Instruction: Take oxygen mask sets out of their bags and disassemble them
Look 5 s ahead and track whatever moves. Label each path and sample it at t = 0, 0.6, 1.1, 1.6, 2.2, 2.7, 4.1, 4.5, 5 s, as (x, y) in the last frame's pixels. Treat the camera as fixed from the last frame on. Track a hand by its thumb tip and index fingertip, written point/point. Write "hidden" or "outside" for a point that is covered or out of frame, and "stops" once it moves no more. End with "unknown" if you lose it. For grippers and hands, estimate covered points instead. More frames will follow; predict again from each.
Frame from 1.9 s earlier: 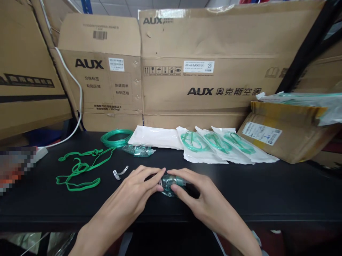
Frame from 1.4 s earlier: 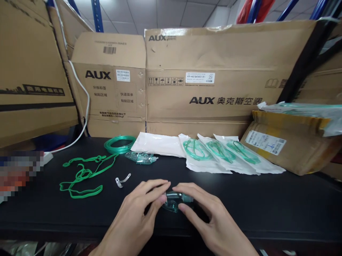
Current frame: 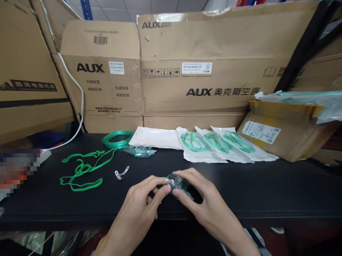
clear green oxygen mask: (177, 185) (181, 189) (181, 190) (177, 189) (175, 189) (174, 189) (173, 189) (174, 189) (178, 192)
metal nose clip: (169, 182) (172, 187) (175, 191) (174, 191) (174, 194) (174, 194) (174, 197) (176, 196) hidden
left hand: (169, 186)/(172, 184) (171, 192)/(176, 189) (172, 195)/(175, 200) (170, 193)/(176, 194) (165, 191)/(172, 198) (164, 193)/(172, 200) (164, 193)/(171, 202) (168, 195)/(175, 201) (173, 203)/(179, 204)
right hand: (175, 187)/(171, 178) (177, 193)/(176, 184) (179, 193)/(182, 193) (177, 191)/(178, 195) (175, 196)/(176, 198) (175, 199)/(177, 202) (175, 200)/(175, 203) (177, 195)/(177, 199) (179, 207)/(181, 202)

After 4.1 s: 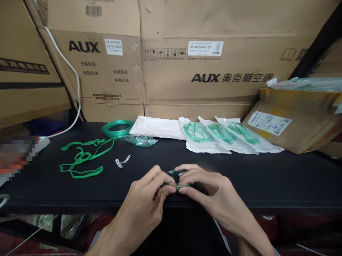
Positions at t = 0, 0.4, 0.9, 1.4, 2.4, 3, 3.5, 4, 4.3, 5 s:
clear green oxygen mask: (177, 178) (177, 178) (182, 182) (184, 186) (179, 189) (178, 192) (182, 197) (180, 194) (185, 197) (182, 194)
left hand: (167, 182)/(174, 191) (171, 184)/(178, 190) (176, 192)/(183, 193) (173, 192)/(183, 200) (177, 197)/(180, 207) (178, 198)/(180, 207) (178, 202)/(184, 215) (178, 198)/(182, 197) (179, 197)/(185, 190) (177, 196)/(185, 190)
right hand: (179, 189)/(179, 192) (181, 185)/(181, 188) (183, 196)/(186, 192) (184, 203)/(189, 198) (189, 205)/(187, 220) (188, 206)/(187, 225) (184, 205)/(189, 227) (181, 203)/(184, 214) (185, 211)/(187, 191) (183, 205)/(184, 194)

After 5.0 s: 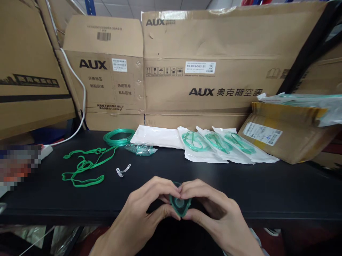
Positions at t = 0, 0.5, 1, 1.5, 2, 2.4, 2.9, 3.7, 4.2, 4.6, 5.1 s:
clear green oxygen mask: (180, 203) (180, 204) (181, 203) (181, 199) (176, 203) (175, 204) (174, 209) (177, 210) (176, 211) (177, 202) (178, 186)
metal nose clip: hidden hidden hidden hidden (174, 200) (175, 195) (177, 203) (178, 206) (177, 200) (178, 191) (177, 181)
left hand: (176, 205)/(182, 198) (177, 209)/(180, 206) (176, 207)/(183, 201) (177, 209)/(183, 200) (173, 198)/(177, 195) (174, 194)/(178, 196) (180, 200)/(178, 201) (178, 201)/(178, 204) (177, 198)/(178, 202) (174, 190)/(176, 192) (168, 187)/(172, 187)
right hand: (181, 213)/(181, 202) (186, 206)/(184, 207) (183, 213)/(182, 198) (184, 211)/(185, 200) (182, 205)/(180, 188) (182, 197)/(184, 192) (180, 203)/(181, 211) (180, 204)/(180, 197) (180, 197)/(180, 197) (182, 189)/(181, 179) (180, 191)/(173, 179)

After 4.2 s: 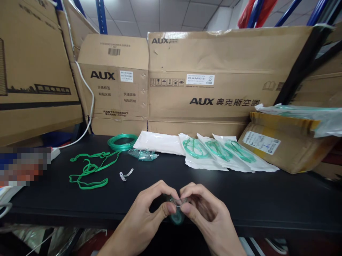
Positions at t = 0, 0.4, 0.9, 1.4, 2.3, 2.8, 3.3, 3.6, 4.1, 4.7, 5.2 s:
clear green oxygen mask: (177, 211) (178, 204) (178, 189) (179, 190) (202, 185) (207, 188) (208, 189) (208, 189) (208, 189) (208, 189) (200, 183)
metal nose clip: (177, 203) (178, 195) (177, 186) (175, 188) (197, 184) (199, 187) (200, 189) (201, 191) (201, 191) (202, 185) (202, 180)
green elastic strap: (100, 169) (100, 169) (100, 169) (108, 161) (182, 182) (172, 183) (165, 186) (161, 186) (165, 180) (172, 185) (183, 179)
left hand: (177, 202)/(178, 206) (175, 194)/(177, 196) (169, 192)/(173, 192) (109, 164)/(106, 163) (166, 182)/(167, 182) (153, 184)/(159, 176) (156, 185)/(162, 182) (156, 187)/(161, 184) (161, 178)/(166, 173) (164, 181)/(168, 184) (181, 182)/(185, 189)
right hand: (181, 200)/(181, 201) (182, 193)/(181, 183) (180, 196)/(174, 183) (179, 197)/(173, 184) (203, 192)/(196, 179) (209, 195)/(201, 184) (174, 191)/(165, 189) (166, 190)/(158, 191) (171, 187)/(162, 185) (204, 196)/(198, 178) (200, 181)/(195, 172)

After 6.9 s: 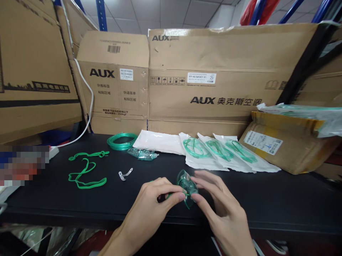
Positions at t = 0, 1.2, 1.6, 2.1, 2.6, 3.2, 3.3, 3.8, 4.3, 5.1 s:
metal nose clip: hidden (179, 179) (180, 179) (178, 178) (180, 178) (180, 176) (180, 176) (192, 180) (193, 181) hidden
green elastic strap: (184, 196) (182, 196) (185, 196) (184, 196) (188, 196) (176, 195) (176, 196) (167, 195) (169, 197) (182, 196)
left hand: (184, 194)/(188, 195) (185, 198)/(189, 195) (184, 196)/(187, 193) (184, 197)/(189, 192) (182, 196)/(187, 196) (178, 193)/(183, 193) (179, 193)/(184, 193) (155, 176)/(162, 173) (160, 185)/(157, 190) (175, 191)/(178, 191)
right hand: (194, 191)/(190, 179) (194, 195)/(191, 201) (195, 196)/(196, 200) (190, 198)/(188, 201) (202, 193)/(202, 200) (241, 186)/(236, 194) (223, 186)/(217, 187) (192, 191)/(189, 175) (191, 192)/(189, 178) (196, 191)/(194, 181)

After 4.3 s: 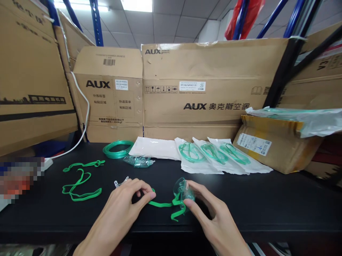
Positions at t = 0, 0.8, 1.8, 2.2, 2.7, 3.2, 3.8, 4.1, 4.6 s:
clear green oxygen mask: (183, 192) (186, 192) (186, 193) (179, 209) (181, 221) (183, 218) (183, 220) (182, 214) (180, 206)
metal nose clip: (187, 186) hidden hidden (185, 219) (185, 233) (185, 227) hidden hidden hidden
green elastic strap: (165, 204) (177, 201) (176, 203) (171, 190) (174, 187) (171, 194) (167, 198) stops
left hand: (155, 191)/(153, 198) (170, 197)/(173, 196) (168, 196)/(172, 197) (166, 196)/(170, 198) (172, 204)/(177, 205) (177, 207)/(179, 196) (172, 209)/(178, 203) (169, 209)/(174, 203) (167, 212)/(176, 206)
right hand: (186, 197)/(183, 183) (190, 196)/(188, 186) (189, 198)/(186, 186) (183, 219)/(185, 204) (182, 201)/(179, 207) (186, 202)/(179, 203) (184, 207)/(177, 209) (191, 204)/(184, 206) (180, 213)/(182, 210)

